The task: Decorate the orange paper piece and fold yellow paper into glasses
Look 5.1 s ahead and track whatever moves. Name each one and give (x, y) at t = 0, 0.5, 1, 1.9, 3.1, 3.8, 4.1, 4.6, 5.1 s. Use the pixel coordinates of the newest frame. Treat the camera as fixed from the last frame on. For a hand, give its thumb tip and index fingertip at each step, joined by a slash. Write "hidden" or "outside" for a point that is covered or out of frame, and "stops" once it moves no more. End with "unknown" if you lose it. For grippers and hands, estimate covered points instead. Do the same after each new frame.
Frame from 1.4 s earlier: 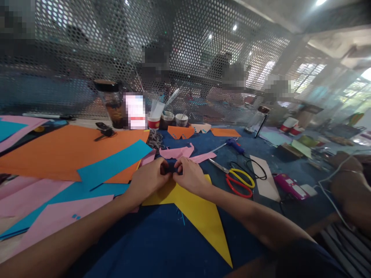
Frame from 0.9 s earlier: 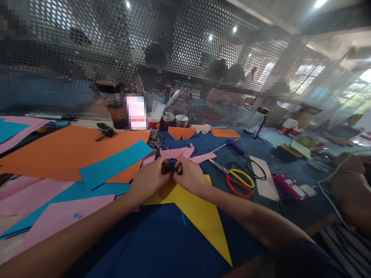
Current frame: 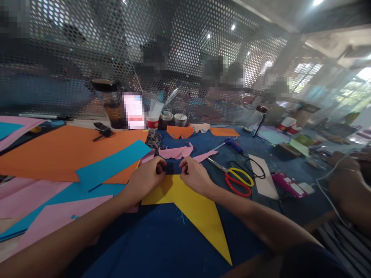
pointed yellow paper sheet: (192, 205) (192, 204) (191, 204) (191, 203) (191, 203) (179, 193) (189, 192) (167, 185) (155, 212)
left hand: (163, 172)/(165, 167) (161, 172)/(163, 166) (157, 172)/(162, 166) (151, 173)/(159, 166) (150, 173)/(157, 165) (154, 155)/(156, 152) (148, 142)/(151, 145) (168, 173)/(169, 159) (151, 185)/(151, 175)
right hand: (186, 173)/(181, 168) (191, 174)/(186, 167) (193, 175)/(188, 168) (204, 174)/(200, 167) (209, 173)/(204, 165) (174, 204)/(173, 196) (190, 165)/(189, 167) (196, 144)/(195, 152) (183, 162)/(187, 167)

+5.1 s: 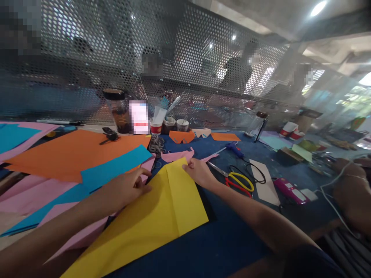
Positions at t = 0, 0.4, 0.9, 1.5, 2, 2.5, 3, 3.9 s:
pointed yellow paper sheet: (157, 214) (160, 217) (160, 220) (158, 222) (159, 222) (159, 223) (159, 223) (163, 219)
left hand: (153, 187)/(153, 178) (161, 184)/(167, 179) (161, 184)/(167, 179) (163, 185)/(166, 180) (165, 185)/(167, 179) (163, 185)/(167, 179) (163, 185)/(167, 179) (167, 169)/(164, 168)
right hand: (184, 166)/(188, 170) (182, 164)/(187, 169) (185, 166)/(187, 170) (185, 169)/(186, 172) (184, 167)/(187, 173) (183, 169)/(186, 174) (184, 169)/(187, 175) (182, 159)/(181, 155)

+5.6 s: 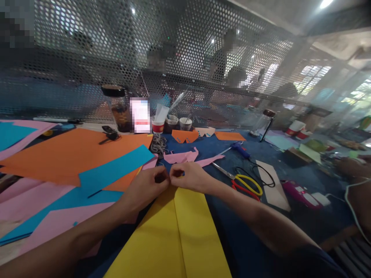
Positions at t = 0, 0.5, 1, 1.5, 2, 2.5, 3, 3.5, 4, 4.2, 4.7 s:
pointed yellow paper sheet: (168, 236) (165, 236) (163, 234) (165, 233) (165, 234) (166, 233) (167, 228) (168, 230) (171, 224) (174, 224) (175, 224)
left hand: (166, 181)/(166, 184) (170, 179)/(166, 183) (166, 174)/(167, 177) (165, 188)/(174, 185) (163, 189)/(176, 181) (160, 192)/(176, 182) (164, 195)/(176, 184) (168, 196)/(176, 185) (168, 202)/(179, 187) (173, 208)/(179, 188) (174, 209)/(180, 188)
right hand: (173, 180)/(172, 181) (173, 179)/(174, 181) (179, 173)/(184, 177) (192, 174)/(192, 171) (194, 176)/(191, 172) (194, 176)/(193, 169) (198, 180)/(193, 179) (198, 185)/(193, 185) (201, 188)/(195, 188) (199, 187)/(196, 187) (200, 191)/(196, 190)

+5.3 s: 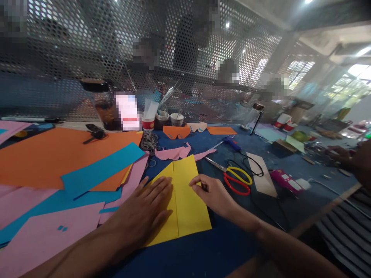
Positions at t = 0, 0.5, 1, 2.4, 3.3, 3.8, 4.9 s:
pointed yellow paper sheet: (169, 207) (172, 208) (171, 202) (164, 191) (158, 193) (154, 194) (147, 201)
left hand: (169, 211)/(175, 187) (169, 212)/(177, 186) (171, 210)/(176, 185) (174, 220)/(177, 196) (172, 238)/(180, 202) (172, 238)/(180, 202) (173, 243)/(180, 210)
right hand: (194, 187)/(190, 187) (194, 192)/(189, 191) (197, 193)/(191, 190) (199, 196)/(194, 195) (199, 198)/(193, 198) (200, 199)/(193, 199) (200, 207)/(196, 204)

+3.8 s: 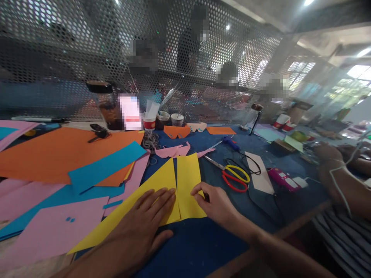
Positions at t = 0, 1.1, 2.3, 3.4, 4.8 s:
pointed yellow paper sheet: (155, 190) (148, 196) (151, 197) (158, 197) hidden
rectangular yellow paper strip: (190, 186) (193, 186) (198, 179) (220, 124) (221, 128)
left hand: (171, 231)/(179, 197) (173, 236)/(179, 205) (164, 212)/(171, 195) (155, 200)/(158, 181) unknown
right hand: (198, 195)/(192, 195) (199, 202)/(195, 199) (205, 202)/(198, 199) (225, 120)/(221, 119) (214, 130)/(216, 126)

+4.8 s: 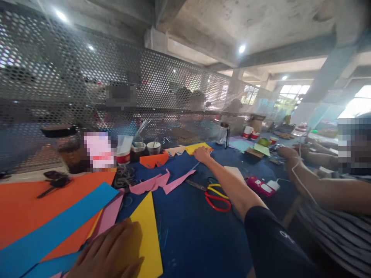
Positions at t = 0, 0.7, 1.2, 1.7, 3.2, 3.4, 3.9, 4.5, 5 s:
right hand: (192, 151)/(194, 147) (171, 224)/(164, 222) (171, 251)/(162, 244) (172, 241)/(167, 236) (167, 230)/(167, 234) (168, 230)/(168, 233) (165, 237)/(168, 233) (173, 224)/(172, 227) (172, 215)/(169, 213)

